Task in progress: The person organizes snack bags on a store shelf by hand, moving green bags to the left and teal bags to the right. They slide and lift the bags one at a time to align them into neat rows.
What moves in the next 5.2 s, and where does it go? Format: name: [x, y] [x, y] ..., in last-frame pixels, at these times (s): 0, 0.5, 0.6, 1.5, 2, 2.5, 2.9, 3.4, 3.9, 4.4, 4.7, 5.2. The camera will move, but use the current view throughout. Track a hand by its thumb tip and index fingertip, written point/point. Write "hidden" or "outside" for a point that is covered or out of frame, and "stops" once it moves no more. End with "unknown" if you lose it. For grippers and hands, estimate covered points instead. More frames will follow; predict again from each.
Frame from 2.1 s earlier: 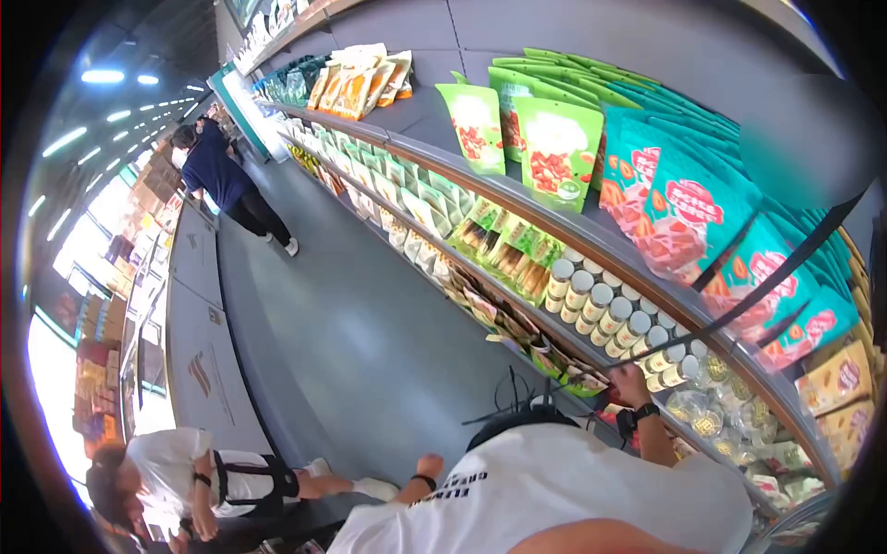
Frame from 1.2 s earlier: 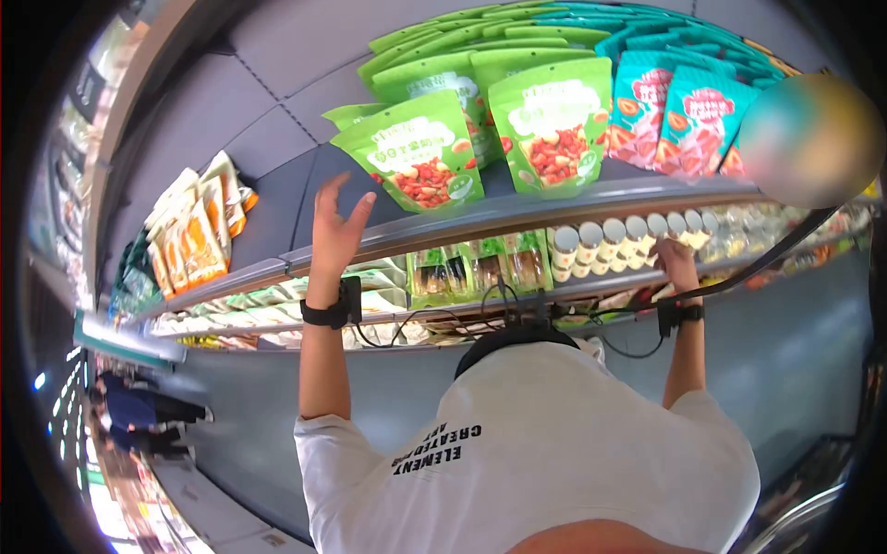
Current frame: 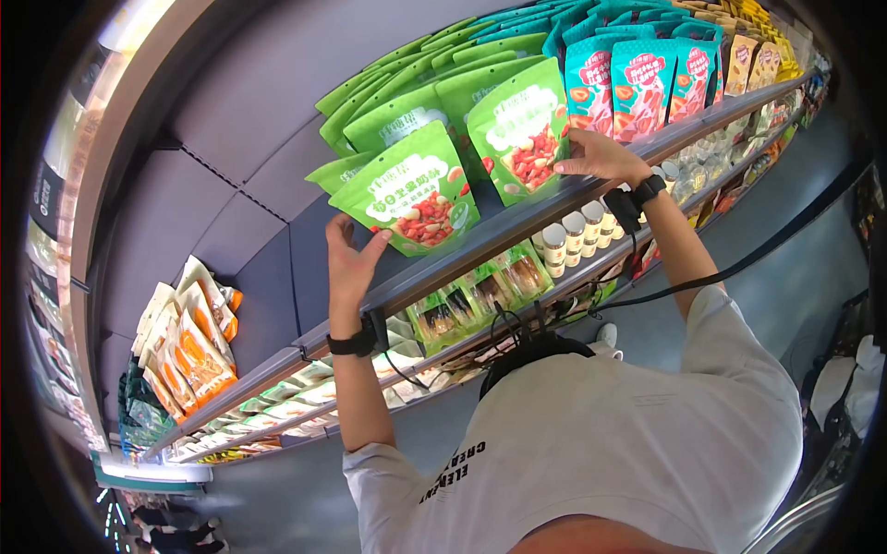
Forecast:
green nut snack bag: [412, 194] [413, 192] [413, 189] [423, 188] [418, 188] [416, 181] [410, 182] [410, 185] [404, 189] [418, 177] stops
green nut snack bag: [337, 173] [337, 173] [337, 173] hidden hidden hidden hidden hidden [329, 180] [353, 155] [360, 153] [367, 154]
left hand: [385, 232]/[351, 211] [399, 223]/[371, 196] [404, 220]/[376, 197] [419, 207]/[403, 193] [388, 226]/[377, 202] [361, 158]/[363, 151] [362, 157]/[377, 153] [359, 150]/[380, 147] [338, 154]/[358, 147] [328, 153]/[348, 141] [326, 170]/[351, 157] [355, 174]/[383, 161]

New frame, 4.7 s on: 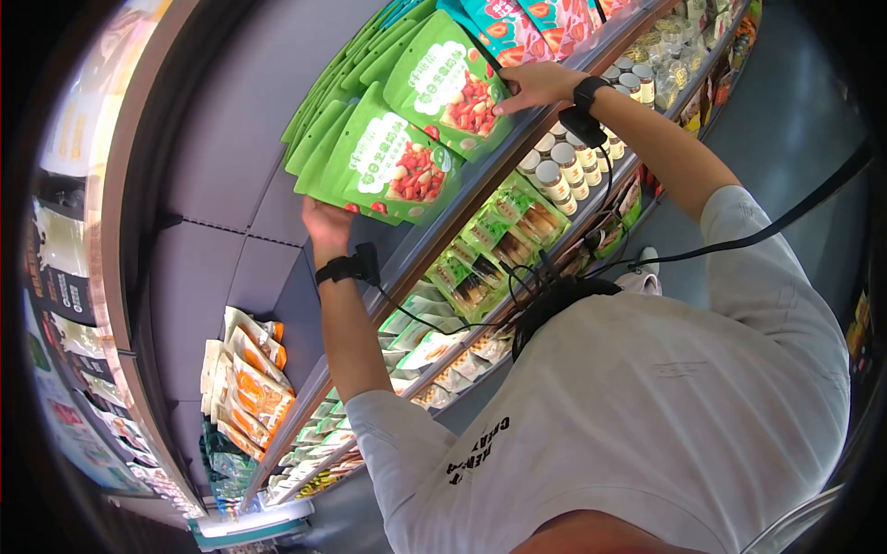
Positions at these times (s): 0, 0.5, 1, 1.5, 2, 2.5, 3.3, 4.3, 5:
green nut snack bag: [391, 159] [394, 157] [403, 142] [395, 147] [373, 149] [365, 160] [364, 153] [361, 176] [372, 184]
green nut snack bag: [333, 159] [340, 158] [355, 154] [312, 143] [312, 143] [312, 143] [312, 143] [307, 162] [333, 148]
left hand: [309, 184]/[328, 165] [336, 178]/[356, 159] [326, 194]/[340, 183] [371, 176]/[361, 172] [332, 178]/[335, 179] [331, 191]/[330, 190] [334, 182]/[331, 182] [326, 190]/[324, 178] [287, 193]/[309, 172]
right hand: [497, 114]/[510, 88] [496, 113]/[509, 89] [496, 113]/[509, 91] [495, 111]/[502, 87] [498, 112]/[505, 92] [498, 114]/[501, 86] [396, 205]/[390, 203] [423, 188]/[426, 188] [426, 211]/[429, 204]

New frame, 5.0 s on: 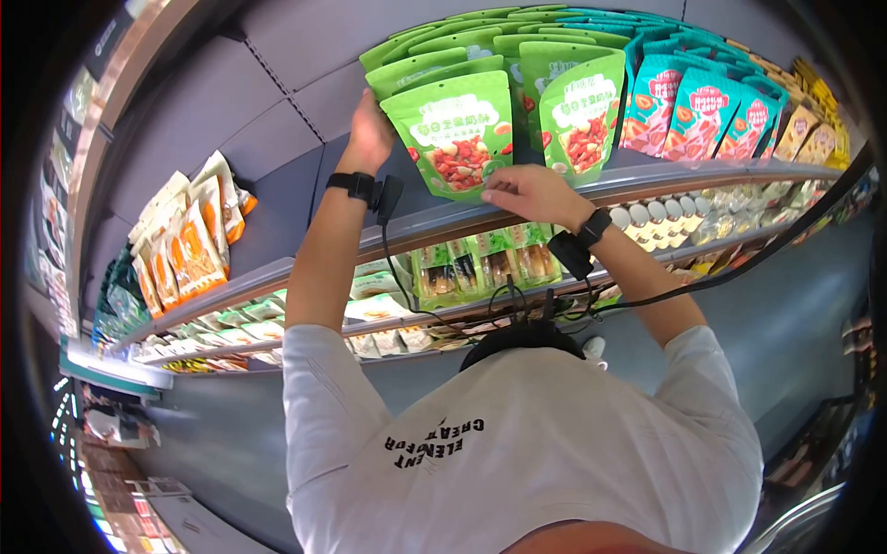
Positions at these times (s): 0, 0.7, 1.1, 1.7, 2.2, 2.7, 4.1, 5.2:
green nut snack bag: hidden [399, 58] [399, 58] [408, 64] [397, 65] [371, 101] [340, 120] [344, 129]
left hand: [368, 86]/[399, 83] [395, 86]/[410, 89] [417, 78]/[423, 78] [406, 81]/[412, 80] [383, 72]/[399, 69] [351, 86]/[350, 82] [298, 89]/[313, 92] [395, 47]/[388, 51]
right hand: [488, 197]/[492, 191] [488, 206]/[488, 198] [489, 204]/[486, 196] [486, 205]/[489, 197] [489, 207]/[491, 199] [487, 209]/[492, 198] [491, 213]/[494, 197] [489, 216]/[496, 202]

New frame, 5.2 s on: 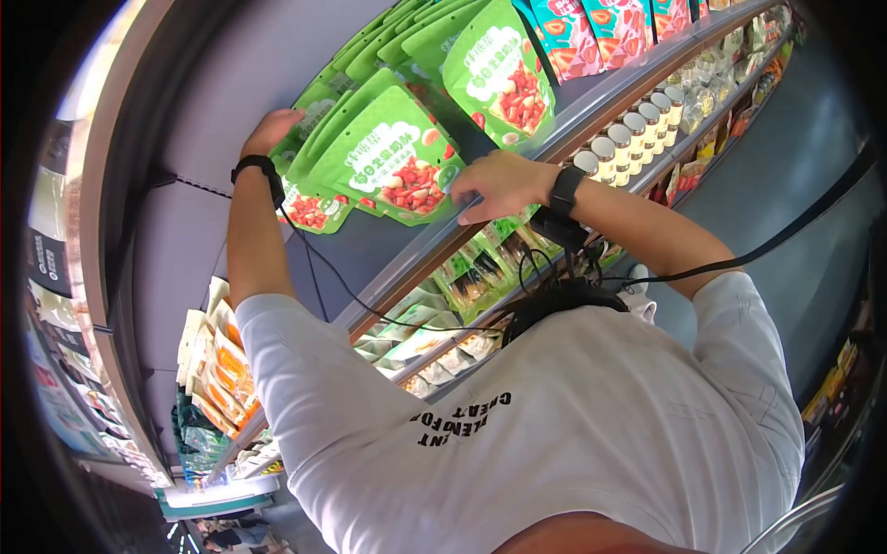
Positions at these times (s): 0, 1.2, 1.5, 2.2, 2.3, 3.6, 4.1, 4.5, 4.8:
green nut snack bag: [313, 125] [201, 200] [208, 189] [247, 279] [257, 269] [315, 215] [314, 215] [308, 210] [307, 208]
left hand: [302, 111]/[301, 117] [153, 223]/[146, 212] [167, 217]/[159, 210] [191, 280]/[190, 273] [200, 277]/[201, 271] [265, 201]/[253, 164] [270, 186]/[267, 182] [262, 191]/[258, 179] [262, 189]/[261, 172]
right hand: [464, 223]/[466, 204] [465, 214]/[461, 199] [466, 215]/[464, 199] [443, 191]/[440, 188] [449, 190]/[445, 188] [456, 198]/[441, 184] [460, 190]/[440, 178] [461, 195]/[438, 180] [458, 198]/[440, 179]

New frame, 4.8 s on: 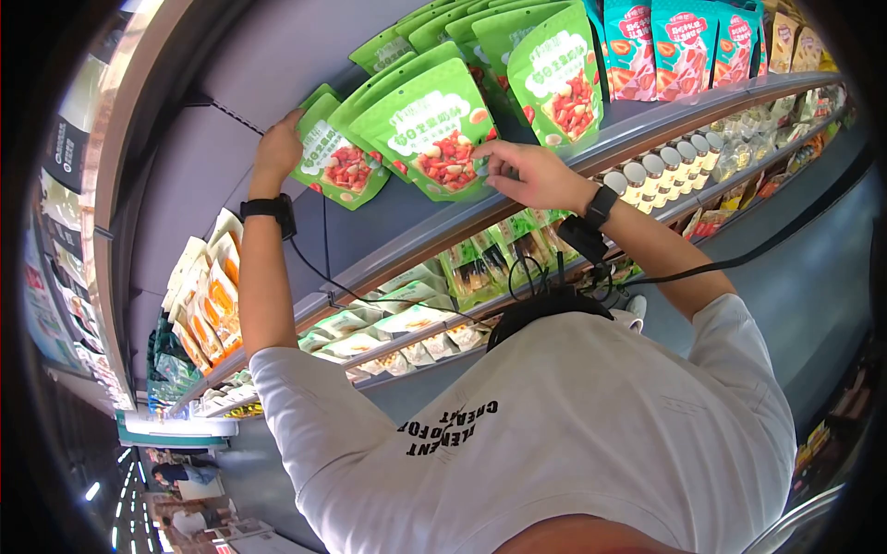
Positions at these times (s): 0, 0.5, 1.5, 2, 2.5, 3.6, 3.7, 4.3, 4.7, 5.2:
left hand: [297, 130]/[300, 114] [288, 142]/[290, 128] [361, 115]/[362, 108] [360, 90]/[366, 82] [354, 33]/[352, 47] outside outside outside outside outside
right hand: [491, 183]/[479, 160] [492, 190]/[484, 176] [492, 196]/[488, 185] [490, 195]/[488, 185] [491, 197]/[486, 182] [681, 69]/[671, 72] [684, 64]/[672, 69] [685, 62]/[672, 68] [686, 64]/[672, 69] [683, 66]/[660, 66]

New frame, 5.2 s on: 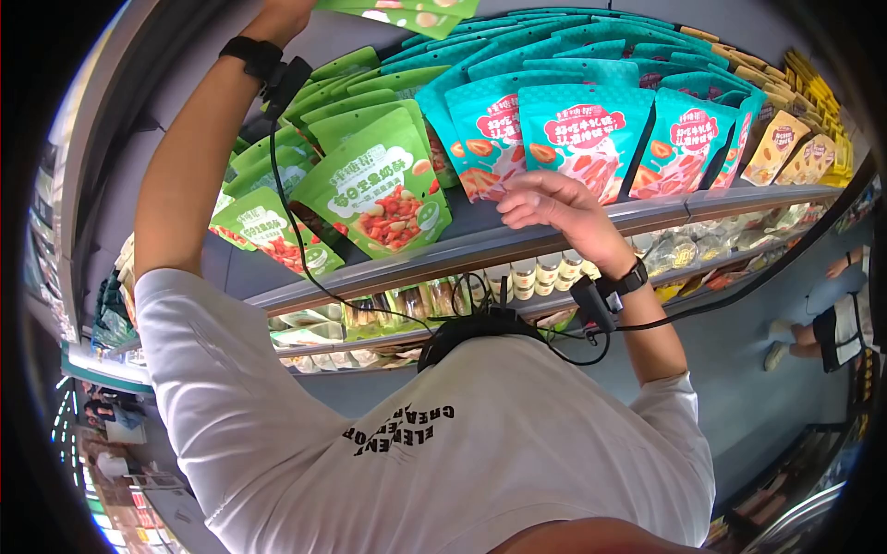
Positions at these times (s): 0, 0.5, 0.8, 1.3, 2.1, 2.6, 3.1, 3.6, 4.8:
green nut snack bag: [399, 8] [380, 40] [451, 8] [258, 225] [180, 262] [209, 263] [206, 267] stops
left hand: outside outside outside [182, 189]/[207, 168] [143, 244]/[150, 235] [184, 238]/[188, 237] [190, 248]/[187, 247] [189, 252]/[185, 239] [276, 106]/[271, 95]
right hand: [531, 194]/[505, 187] [505, 179]/[447, 173] [551, 114]/[402, 125] [388, 242]/[361, 187] [263, 301]/[280, 300] [293, 283]/[300, 279] [300, 286]/[303, 287] [310, 291]/[310, 288] [407, 236]/[402, 238]

